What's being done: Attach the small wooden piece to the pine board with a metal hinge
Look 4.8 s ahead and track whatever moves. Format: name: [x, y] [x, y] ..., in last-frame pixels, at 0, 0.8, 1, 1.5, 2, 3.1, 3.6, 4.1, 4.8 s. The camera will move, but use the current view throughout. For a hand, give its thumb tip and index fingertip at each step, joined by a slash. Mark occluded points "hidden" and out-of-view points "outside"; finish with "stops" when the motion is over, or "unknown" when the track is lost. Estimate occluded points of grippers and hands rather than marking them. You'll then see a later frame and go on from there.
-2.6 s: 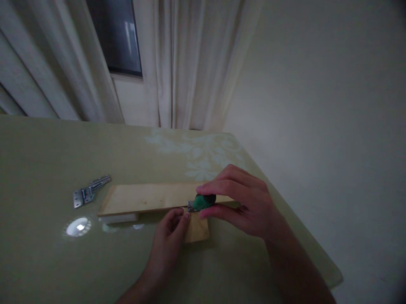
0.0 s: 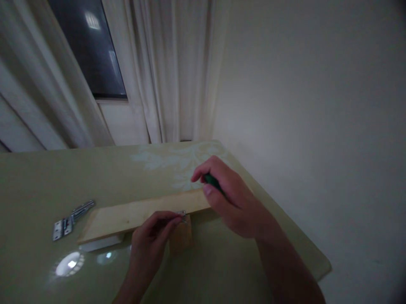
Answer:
green-handled screwdriver: [211, 182] [184, 215] [191, 206] [192, 207] [189, 211] [188, 189] [186, 189] [184, 192] [176, 195]
small metal screw: [182, 218] [175, 213] [178, 214] [185, 218] stops
left hand: [177, 219]/[176, 218] [173, 216]/[166, 216] [167, 221]/[159, 232] [175, 226]/[162, 230] stops
right hand: [201, 187]/[193, 184] [176, 219]/[173, 219] [185, 211]/[179, 213] [188, 213]/[184, 217] [187, 216]/[185, 220] [189, 184]/[180, 169] [190, 184]/[182, 169] [188, 188]/[179, 174] [187, 191]/[167, 178]

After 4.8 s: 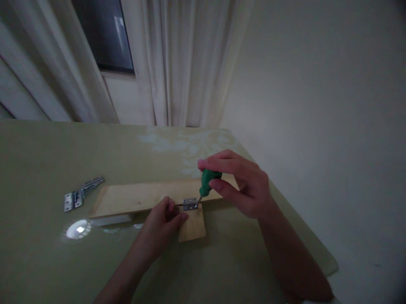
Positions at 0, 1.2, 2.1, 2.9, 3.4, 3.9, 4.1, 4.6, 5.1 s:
green-handled screwdriver: [206, 185] [208, 186] [210, 188] [215, 188] [212, 187] [212, 191] [213, 190] [213, 196] [211, 189]
right hand: [216, 181]/[198, 164] [219, 183]/[204, 169] [218, 186]/[199, 169] [209, 196]/[202, 173] [221, 190]/[200, 165] [224, 193]/[198, 174] [210, 202]/[202, 179] [222, 196]/[197, 179] [219, 189]/[195, 170]

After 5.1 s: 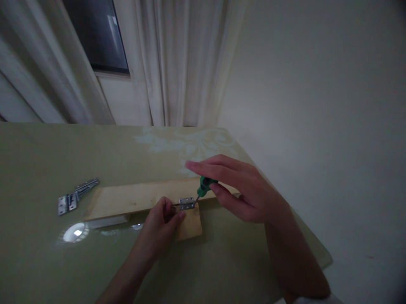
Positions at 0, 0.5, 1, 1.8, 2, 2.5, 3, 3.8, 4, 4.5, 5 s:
green-handled screwdriver: [204, 187] [205, 191] [208, 194] [211, 189] [208, 186] [207, 197] [210, 196] [211, 191] [206, 187] [202, 189] [207, 189]
right hand: [212, 186]/[188, 167] [204, 197]/[193, 181] [202, 204]/[196, 176] [208, 190]/[198, 175] [207, 192]/[193, 175] [199, 205]/[195, 188] [198, 200]/[203, 183] [197, 195]/[193, 179] [211, 186]/[186, 168] [209, 193]/[182, 174] [212, 193]/[186, 171]

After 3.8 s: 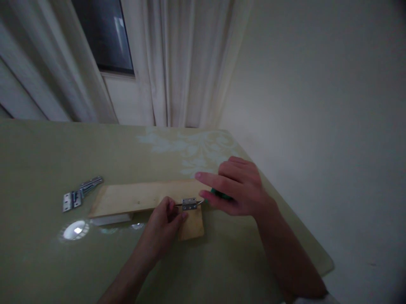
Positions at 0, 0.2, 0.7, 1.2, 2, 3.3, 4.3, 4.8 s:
green-handled screwdriver: [215, 193] [211, 189] [207, 190] [212, 191] [216, 189] [217, 187] [213, 193] [211, 187]
right hand: [201, 196]/[198, 180] [216, 188]/[191, 169] [213, 194]/[188, 175] [216, 194]/[192, 173] [217, 193]/[205, 177] [208, 191]/[199, 170] [214, 198]/[193, 180] [217, 187]/[194, 158]

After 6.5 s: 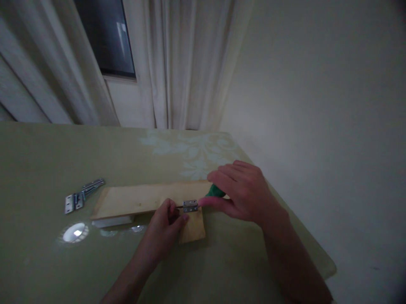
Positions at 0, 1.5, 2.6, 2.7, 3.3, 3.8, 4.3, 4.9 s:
green-handled screwdriver: [214, 192] [215, 186] [209, 194] [210, 194] [210, 193] [213, 192] [232, 182] [223, 186]
left hand: [188, 213]/[173, 216] [188, 214]/[172, 216] [187, 214]/[172, 216] [187, 214]/[172, 216] [186, 214]/[172, 217] [187, 213]/[172, 214] [149, 199]/[136, 207] [88, 192]/[86, 198]
right hand: [205, 192]/[210, 186] [216, 187]/[202, 162] [222, 196]/[199, 183] [217, 197]/[202, 188] [221, 196]/[204, 186] [221, 195]/[210, 181] [241, 178]/[235, 159] [228, 187]/[223, 168]

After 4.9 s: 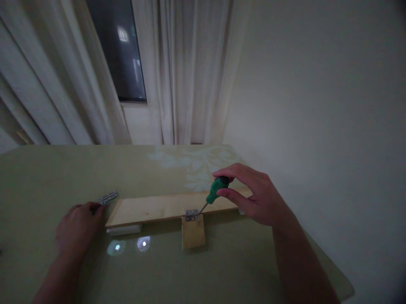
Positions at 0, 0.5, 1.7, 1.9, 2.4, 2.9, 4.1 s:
green-handled screwdriver: [214, 192] [217, 187] [213, 183] [213, 181] [211, 181] [206, 183] [201, 184]
left hand: [105, 203]/[102, 209] [120, 193]/[117, 193] [197, 210]/[198, 211] [198, 211]/[198, 213] [198, 211]/[199, 212] [199, 210]/[199, 215] [200, 214]/[200, 214]
right hand: [219, 193]/[214, 177] [219, 190]/[216, 174] [215, 187]/[213, 170] [217, 183]/[214, 167] [217, 180]/[213, 165] [209, 184]/[199, 164] [205, 186]/[196, 167]

